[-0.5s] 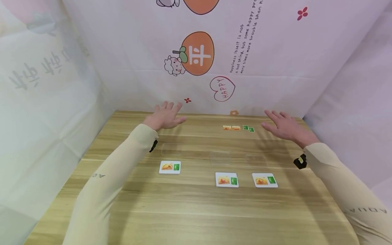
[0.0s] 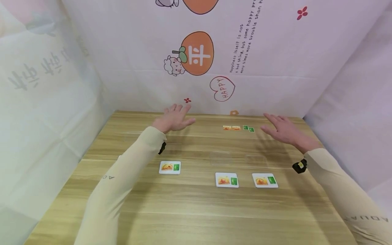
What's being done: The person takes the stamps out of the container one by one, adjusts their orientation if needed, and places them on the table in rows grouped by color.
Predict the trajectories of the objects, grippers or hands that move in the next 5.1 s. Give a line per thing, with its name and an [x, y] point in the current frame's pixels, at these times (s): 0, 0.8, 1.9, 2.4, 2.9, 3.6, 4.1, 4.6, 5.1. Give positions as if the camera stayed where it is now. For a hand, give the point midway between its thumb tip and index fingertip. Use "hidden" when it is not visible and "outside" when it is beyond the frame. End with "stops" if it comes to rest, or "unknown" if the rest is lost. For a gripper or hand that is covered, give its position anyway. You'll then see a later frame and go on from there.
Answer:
left hand: [197, 112] [210, 119] unknown
right hand: [267, 121] [267, 128] [266, 142] [264, 152] [265, 158] [266, 170] [267, 175] [268, 178] [267, 178]

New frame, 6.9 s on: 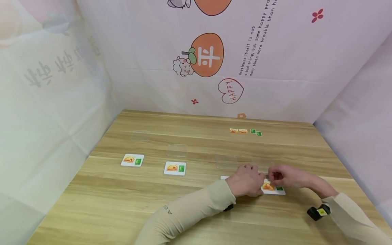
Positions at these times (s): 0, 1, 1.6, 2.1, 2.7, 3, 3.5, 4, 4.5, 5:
orange stamp: [268, 186] [268, 181] [265, 176] [263, 169] [261, 161] [258, 158] [253, 153] [248, 150] [244, 148] [240, 146]
left hand: [265, 188] [264, 186] [258, 182] [253, 177] [247, 173] [247, 170] [241, 166] [237, 163] [230, 162] [224, 165]
right hand: [275, 184] [276, 180] [275, 175] [272, 168] [269, 159] [266, 156] [261, 152] [256, 149] [250, 147] [247, 145]

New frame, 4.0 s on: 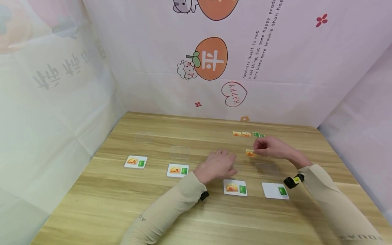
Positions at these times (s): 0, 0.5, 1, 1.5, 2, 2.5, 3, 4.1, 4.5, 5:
orange stamp: [251, 153] [247, 151] [244, 149] [239, 146] [234, 143] [229, 140] [227, 137] [228, 133] stops
left hand: [240, 166] [233, 165] [227, 168] [223, 167] [220, 166] [220, 168] [221, 170] [220, 173] [221, 176] [221, 178]
right hand: [259, 152] [254, 150] [251, 148] [246, 145] [241, 142] [236, 140] [234, 136] [234, 132] stops

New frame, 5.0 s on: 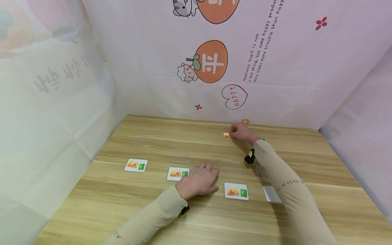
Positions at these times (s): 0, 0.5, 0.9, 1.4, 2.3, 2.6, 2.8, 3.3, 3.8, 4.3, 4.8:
left hand: [221, 181] [221, 182] [222, 181] [225, 180] [234, 180] [238, 180] [240, 180] [242, 180] [245, 181] [251, 182] [259, 186]
right hand: [234, 134] [234, 134] [236, 133] [237, 134] [240, 137] [242, 139] [244, 140] [249, 143] [255, 148] [263, 152] [269, 159]

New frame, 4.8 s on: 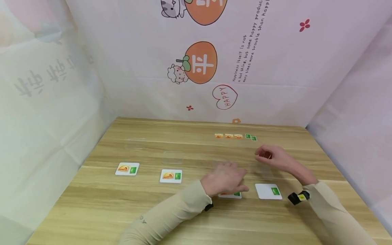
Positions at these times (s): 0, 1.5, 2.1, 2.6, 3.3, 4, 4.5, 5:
left hand: [251, 184] [261, 192] stops
right hand: [260, 157] [272, 182] [277, 187] [277, 189] [277, 190] [277, 191] [278, 190] [278, 187]

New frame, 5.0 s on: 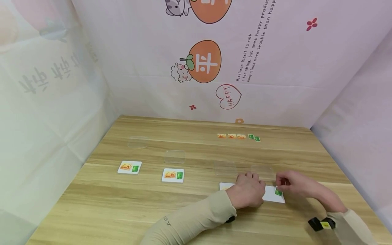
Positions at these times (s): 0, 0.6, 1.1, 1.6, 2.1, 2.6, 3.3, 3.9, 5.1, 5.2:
green stamp: [279, 191] [278, 186] [275, 181] [275, 177] [273, 171] [270, 166] [270, 158] [269, 156] [266, 148] [266, 148]
left hand: [265, 195] [265, 194] [264, 196] [261, 195] [257, 193] [253, 192] [245, 188] [235, 187] [220, 180] [220, 179]
right hand: [281, 189] [281, 183] [280, 179] [278, 173] [276, 167] [273, 162] [273, 155] [272, 153] [270, 145] [270, 145]

